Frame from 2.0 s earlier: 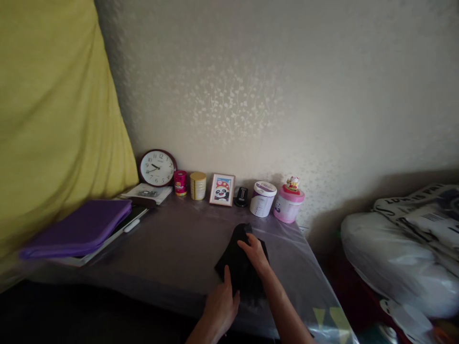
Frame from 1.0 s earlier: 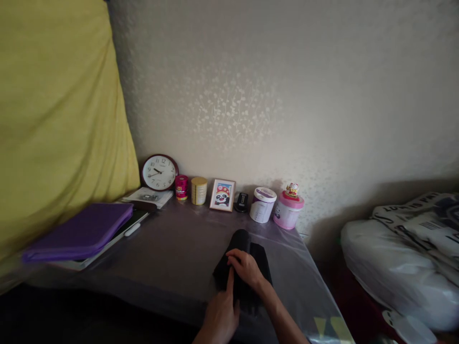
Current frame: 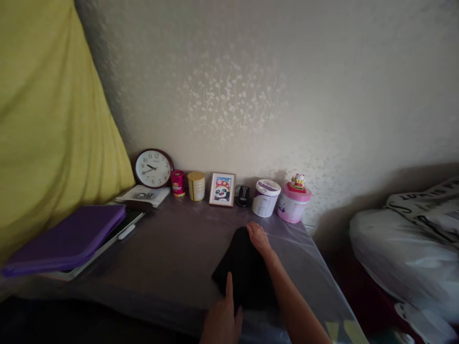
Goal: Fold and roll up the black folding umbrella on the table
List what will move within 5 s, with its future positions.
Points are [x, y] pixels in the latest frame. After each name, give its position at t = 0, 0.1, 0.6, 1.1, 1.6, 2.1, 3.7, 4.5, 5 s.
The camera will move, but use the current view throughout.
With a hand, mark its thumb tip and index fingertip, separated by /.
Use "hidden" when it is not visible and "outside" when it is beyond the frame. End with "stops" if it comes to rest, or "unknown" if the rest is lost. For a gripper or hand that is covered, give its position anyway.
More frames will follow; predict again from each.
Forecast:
black folding umbrella: [241, 268] [242, 270] [240, 269] [240, 269] [240, 268] [238, 268] [235, 269] [258, 270] [242, 270]
left hand: [237, 306]/[228, 274] [237, 306]/[228, 274] [237, 305]/[228, 275] [237, 304]/[226, 274] [236, 304]/[226, 274] [236, 303]/[226, 275] [234, 308]/[223, 272] [247, 308]/[243, 301] [237, 300]/[232, 290]
right hand: [249, 229]/[245, 227] [260, 233]/[257, 229] [274, 261]/[273, 258] [271, 257]/[268, 258] [267, 251]/[262, 248] [240, 240]/[241, 235] [244, 235]/[241, 229] unknown

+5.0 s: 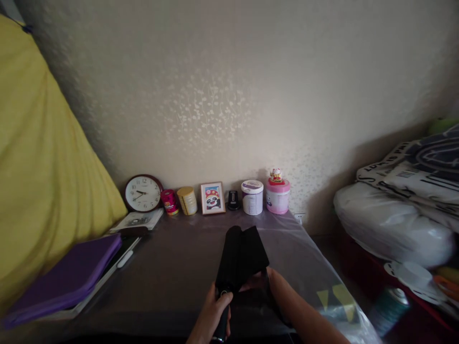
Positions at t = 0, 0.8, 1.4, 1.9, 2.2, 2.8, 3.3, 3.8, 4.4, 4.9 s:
left hand: [233, 288]/[229, 283] [233, 292]/[219, 274] [232, 294]/[217, 275] [232, 294]/[218, 275] [232, 296]/[222, 277] [232, 302]/[221, 276] [233, 305]/[227, 280] [233, 302]/[222, 273] stops
right hand: [241, 265]/[238, 266] [267, 266]/[263, 262] [265, 251]/[268, 247] [245, 242]/[245, 237] [224, 246]/[228, 237] [224, 252]/[226, 243] [221, 265]/[215, 266] [226, 240]/[223, 241] [263, 247]/[261, 246] [244, 248]/[243, 242]

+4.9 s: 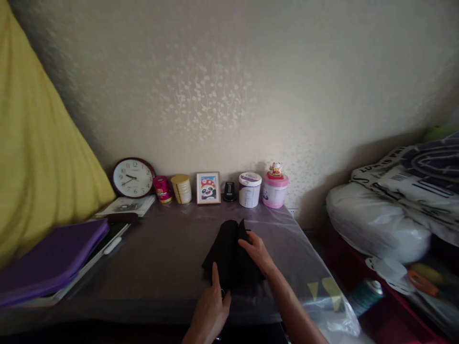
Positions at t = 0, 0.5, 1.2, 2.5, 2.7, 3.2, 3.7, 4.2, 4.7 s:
right hand: [241, 240]/[240, 235] [218, 246]/[220, 235] [211, 261]/[206, 260] [253, 234]/[251, 237] [247, 237]/[245, 238] [226, 233]/[229, 227] [215, 243]/[218, 237] [214, 250]/[210, 247] [220, 242]/[215, 240]

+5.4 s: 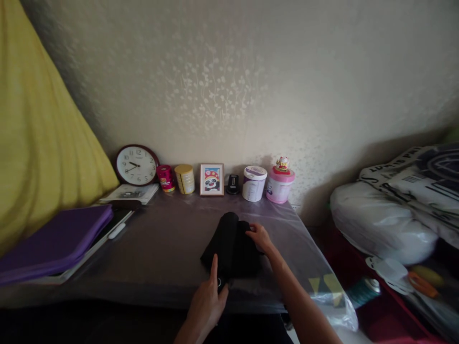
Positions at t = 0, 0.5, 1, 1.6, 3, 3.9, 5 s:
black folding umbrella: [228, 249] [227, 250] [227, 249] [229, 248] [229, 233] [227, 235] [227, 242]
left hand: [225, 282]/[214, 256] [225, 283]/[215, 257] [225, 286]/[215, 258] [225, 287]/[227, 262] [241, 280]/[240, 272] [242, 281]/[242, 292] unknown
right hand: [248, 231]/[249, 226] [238, 233]/[236, 227] [222, 232]/[233, 218] [224, 230]/[239, 221] [230, 221]/[236, 213] [231, 221]/[232, 214] [221, 224]/[234, 217]

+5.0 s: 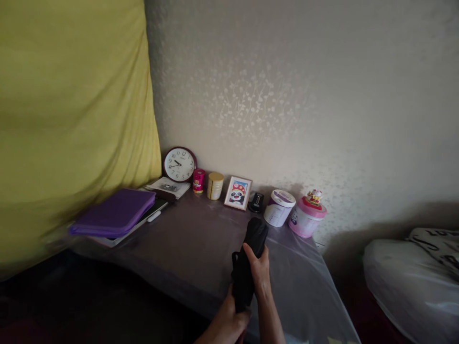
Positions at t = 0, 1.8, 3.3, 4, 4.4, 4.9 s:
black folding umbrella: [247, 263] [246, 269] [238, 262] [237, 265] [234, 265] [238, 267]
right hand: [246, 244]/[257, 239] [246, 247]/[250, 247] [250, 265]/[247, 265] [242, 254]/[239, 257] [248, 268]/[246, 272] [253, 271]/[252, 267]

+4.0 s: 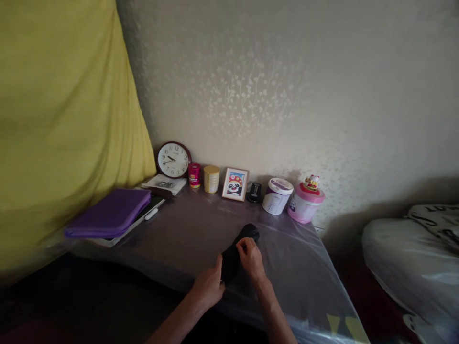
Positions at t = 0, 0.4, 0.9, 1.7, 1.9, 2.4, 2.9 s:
black folding umbrella: [237, 253] [233, 254] [237, 256] [235, 253] [236, 253] [237, 252] [229, 247]
left hand: [220, 282]/[220, 255] [217, 286]/[215, 258] [218, 289]/[220, 259] [217, 288]/[225, 259] [216, 288]/[224, 259] [221, 284]/[224, 257] [203, 263]/[200, 241]
right hand: [241, 243]/[238, 245] [247, 256]/[245, 259] [252, 258]/[251, 254] [236, 244]/[234, 244] [247, 248]/[244, 248] [273, 268]/[269, 265] [271, 269]/[267, 267]

